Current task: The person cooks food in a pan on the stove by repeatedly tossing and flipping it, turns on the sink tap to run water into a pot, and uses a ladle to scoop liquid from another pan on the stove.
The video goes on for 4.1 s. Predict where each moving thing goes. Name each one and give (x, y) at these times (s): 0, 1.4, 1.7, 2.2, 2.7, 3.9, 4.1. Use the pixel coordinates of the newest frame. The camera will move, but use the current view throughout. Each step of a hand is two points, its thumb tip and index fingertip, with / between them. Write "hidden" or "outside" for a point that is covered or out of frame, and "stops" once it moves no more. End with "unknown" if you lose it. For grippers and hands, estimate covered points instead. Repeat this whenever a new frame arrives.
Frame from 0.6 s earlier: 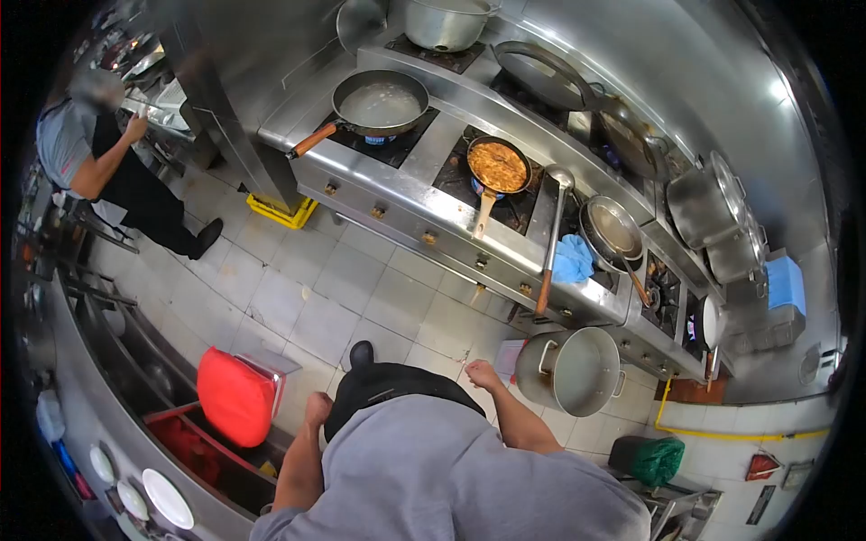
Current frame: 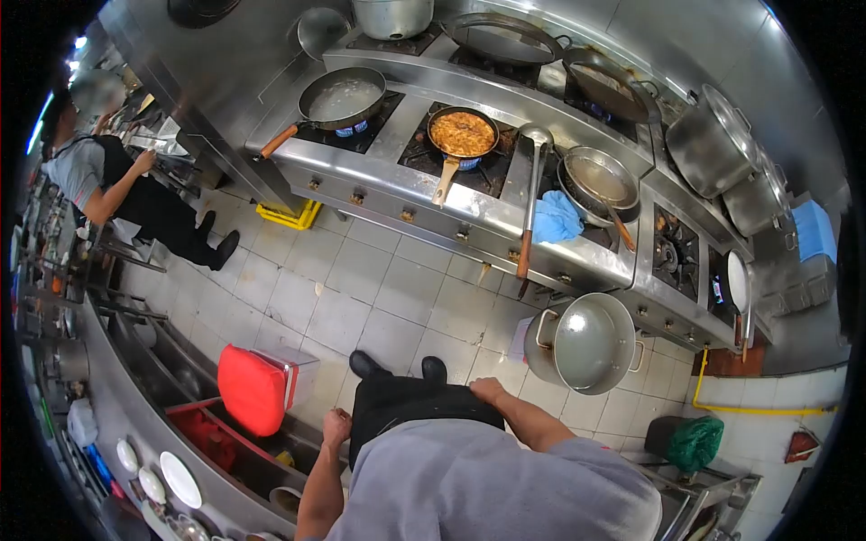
left hand: (349, 413)/(346, 416) (350, 446)/(347, 444) (346, 454)/(343, 452) (363, 462)/(366, 464) (418, 492)/(418, 493) (358, 444)/(358, 444) (334, 437)/(336, 436)
right hand: (476, 389)/(477, 386) (452, 395)/(457, 393) (445, 383)/(449, 381) (451, 360)/(452, 360) (422, 335)/(423, 334) (485, 349)/(487, 354) (498, 299)/(506, 292)

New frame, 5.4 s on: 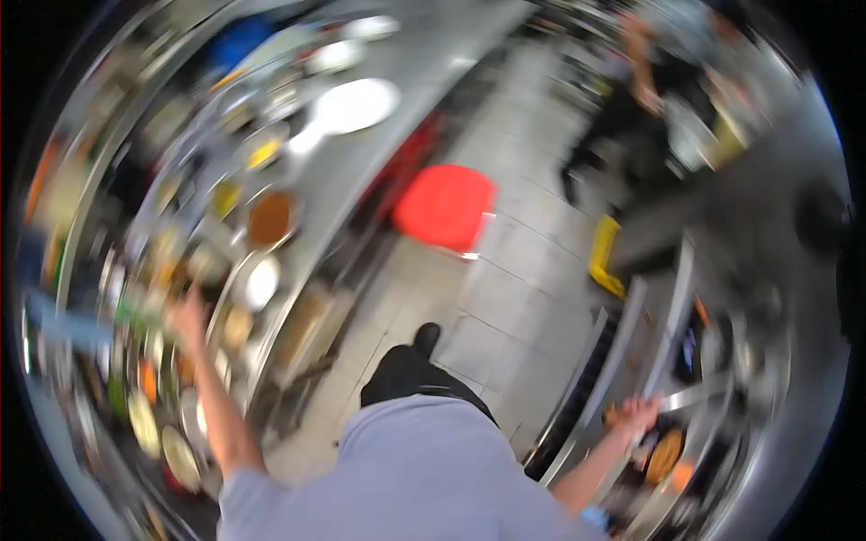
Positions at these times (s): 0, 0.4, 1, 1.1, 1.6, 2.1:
long metal ladle with wooden handle: (673, 402) (682, 392) (693, 380) (691, 382) (696, 394) (700, 373)
dark sauce squeeze bottle: hidden hidden (352, 170) (447, 169) (707, 265) (709, 292)

